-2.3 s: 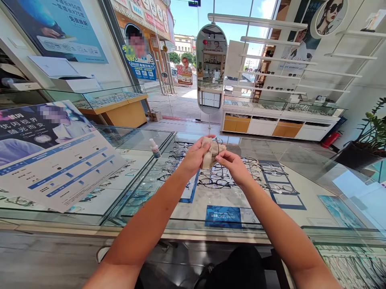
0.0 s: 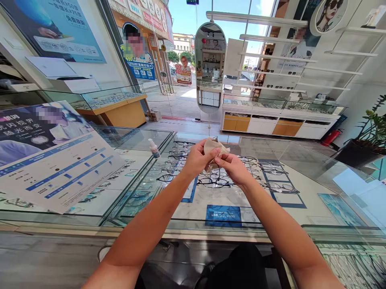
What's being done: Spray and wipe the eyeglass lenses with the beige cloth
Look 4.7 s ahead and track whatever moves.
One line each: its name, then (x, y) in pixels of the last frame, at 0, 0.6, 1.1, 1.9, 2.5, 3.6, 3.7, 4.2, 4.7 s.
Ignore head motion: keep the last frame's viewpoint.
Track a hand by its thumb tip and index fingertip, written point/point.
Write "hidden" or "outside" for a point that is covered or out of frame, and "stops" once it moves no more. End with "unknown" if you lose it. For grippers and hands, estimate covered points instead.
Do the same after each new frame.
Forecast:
beige cleaning cloth: (213, 149) (215, 153) (211, 153) (208, 155) (207, 156) (185, 100) (186, 101) stops
eyeglasses with dark brow and pale rims: (215, 153) (216, 150) (215, 149) (219, 147) (224, 147) (231, 81) (232, 83) (231, 86) (231, 88)
left hand: (221, 149)/(218, 147) (218, 153)/(219, 146) (207, 137)/(212, 145) (224, 157)/(218, 137) (224, 155)/(215, 137) (221, 99)/(197, 68) (222, 101)/(200, 71) (217, 102)/(204, 76) (218, 103)/(208, 73)
right hand: (215, 159)/(213, 161) (220, 156)/(219, 161) (219, 156)/(219, 160) (230, 151)/(231, 157) (240, 146)/(238, 146) (246, 108)/(276, 65) (247, 108)/(274, 66) (247, 106)/(267, 73) (247, 109)/(262, 81)

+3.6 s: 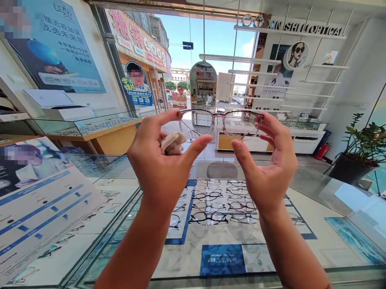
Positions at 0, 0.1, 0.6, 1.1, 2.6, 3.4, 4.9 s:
beige cleaning cloth: (173, 144) (175, 143) (176, 143) (177, 144) (173, 143) (182, 140) (185, 145)
left hand: (211, 139)/(185, 113) (212, 140)/(190, 114) (208, 139)/(194, 116) (209, 141)/(197, 115) (206, 138)/(193, 112) (210, 136)/(197, 115) (210, 135)/(187, 106)
right hand: (237, 145)/(262, 109) (238, 144)/(260, 108) (239, 141)/(254, 111) (239, 144)/(251, 117) (238, 144)/(247, 124) (241, 143)/(257, 113) (239, 143)/(249, 115)

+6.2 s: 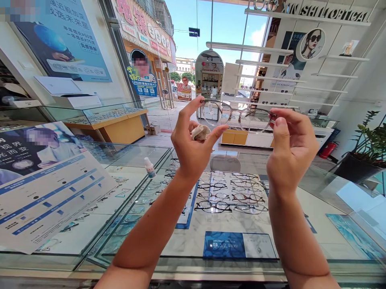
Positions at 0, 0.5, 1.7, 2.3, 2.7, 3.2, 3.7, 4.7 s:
beige cleaning cloth: (201, 132) (204, 136) (200, 138) (215, 165) (215, 172) (218, 171) stops
eyeglasses with dark brow and pale rims: (236, 115) (240, 118) (237, 120) (243, 114) (239, 123) (267, 142) (290, 195) hidden
left hand: (227, 125)/(205, 98) (230, 130)/(207, 103) (234, 133)/(207, 105) (231, 121)/(237, 131) (235, 122)/(239, 140) (230, 160)/(226, 166) (231, 169)/(226, 175) (226, 171)/(225, 173)
right hand: (279, 125)/(273, 107) (282, 117)/(273, 115) (274, 119)/(270, 117) (243, 131)/(243, 127) (243, 136)/(243, 136) (270, 157)/(269, 156) (286, 198)/(283, 200) (282, 189)/(278, 188)

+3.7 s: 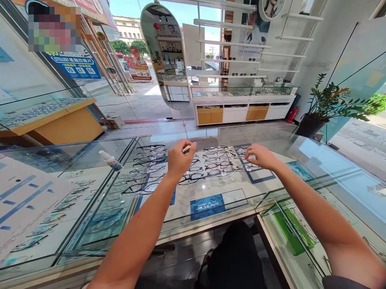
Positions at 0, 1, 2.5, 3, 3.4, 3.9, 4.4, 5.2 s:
beige cleaning cloth: (186, 149) (186, 149) (175, 162) (178, 164) (178, 164) (180, 164) (180, 164) (182, 162)
thin dark-rimmed eyeglasses: hidden (245, 153) (195, 143) (192, 144) stops
left hand: (194, 144)/(192, 151) (191, 147)/(190, 149) (187, 143)/(185, 147) (190, 147)/(187, 149) (191, 146)/(186, 149) (194, 149)/(189, 150) (193, 148)/(190, 150) (197, 150)/(193, 151)
right hand: (248, 159)/(247, 161) (246, 153)/(244, 153) (200, 143)/(195, 145) (198, 145)/(193, 147) (197, 144)/(194, 146) (195, 145)/(199, 148) stops

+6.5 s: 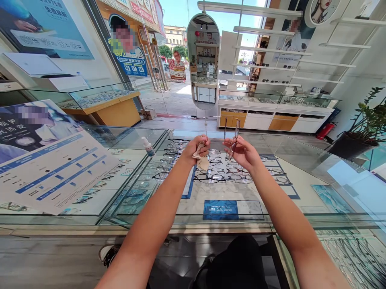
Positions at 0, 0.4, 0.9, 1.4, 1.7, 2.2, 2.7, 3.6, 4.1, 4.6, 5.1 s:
beige cleaning cloth: (201, 157) (208, 163) (209, 163) (211, 161) (210, 162) (155, 159) (170, 160) (205, 161) (201, 164) (201, 165) (192, 156)
thin dark-rimmed eyeglasses: (233, 141) (231, 141) (231, 141) (236, 138) (230, 141) (238, 138) (246, 132) (234, 143) (222, 148) (223, 148) (227, 144)
small spray bottle: (148, 147) (148, 147) (148, 147) (148, 147) (148, 147) (145, 145) (161, 144) (202, 141) (205, 148) (206, 149) (191, 136)
left hand: (206, 140)/(205, 142) (223, 148)/(218, 150) (223, 147)/(216, 149) (217, 141)/(212, 142) (216, 141)/(212, 143) (159, 137)/(148, 139) unknown
right hand: (236, 139)/(238, 142) (235, 140)/(237, 145) (234, 140)/(236, 144) (240, 135)/(240, 136) (241, 135)/(241, 135) (248, 132)/(246, 133) (250, 130)/(248, 131) (234, 139)/(237, 142) (220, 148)/(224, 151) (223, 146)/(226, 149) (230, 141)/(231, 144)

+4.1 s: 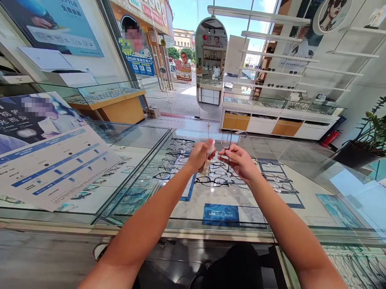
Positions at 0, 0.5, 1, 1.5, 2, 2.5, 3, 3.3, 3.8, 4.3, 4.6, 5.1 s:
beige cleaning cloth: (205, 166) (205, 167) (196, 157) (154, 159) (145, 146) (133, 128) (208, 148) (214, 153) (212, 152) (216, 154) (222, 154) (225, 156)
thin dark-rimmed eyeglasses: (227, 151) (229, 150) (233, 147) (236, 145) (236, 145) (237, 145) (236, 146) (234, 149) (234, 150) (234, 150) (236, 148) (244, 146)
small spray bottle: (210, 150) (212, 151) (196, 136) (153, 140) (157, 143) stops
left hand: (211, 136)/(211, 157) (214, 138)/(213, 160) (202, 131)/(200, 139) (162, 141)/(154, 141) (170, 143)/(158, 145) (148, 125)/(136, 122) (207, 142)/(200, 130) (214, 144)/(211, 138) (206, 144)/(210, 136) (210, 145)/(218, 136) (212, 147)/(218, 144) (222, 152)/(214, 148)
right hand: (226, 151)/(230, 154) (229, 148)/(232, 152) (237, 144)/(237, 147) (240, 143)/(240, 144) (240, 143)/(240, 145) (240, 143)/(240, 144) (239, 142)/(239, 145) (236, 145)/(237, 148) (235, 153)/(234, 153) (234, 151)/(234, 151) (238, 146)/(239, 146) (247, 143)/(247, 142)

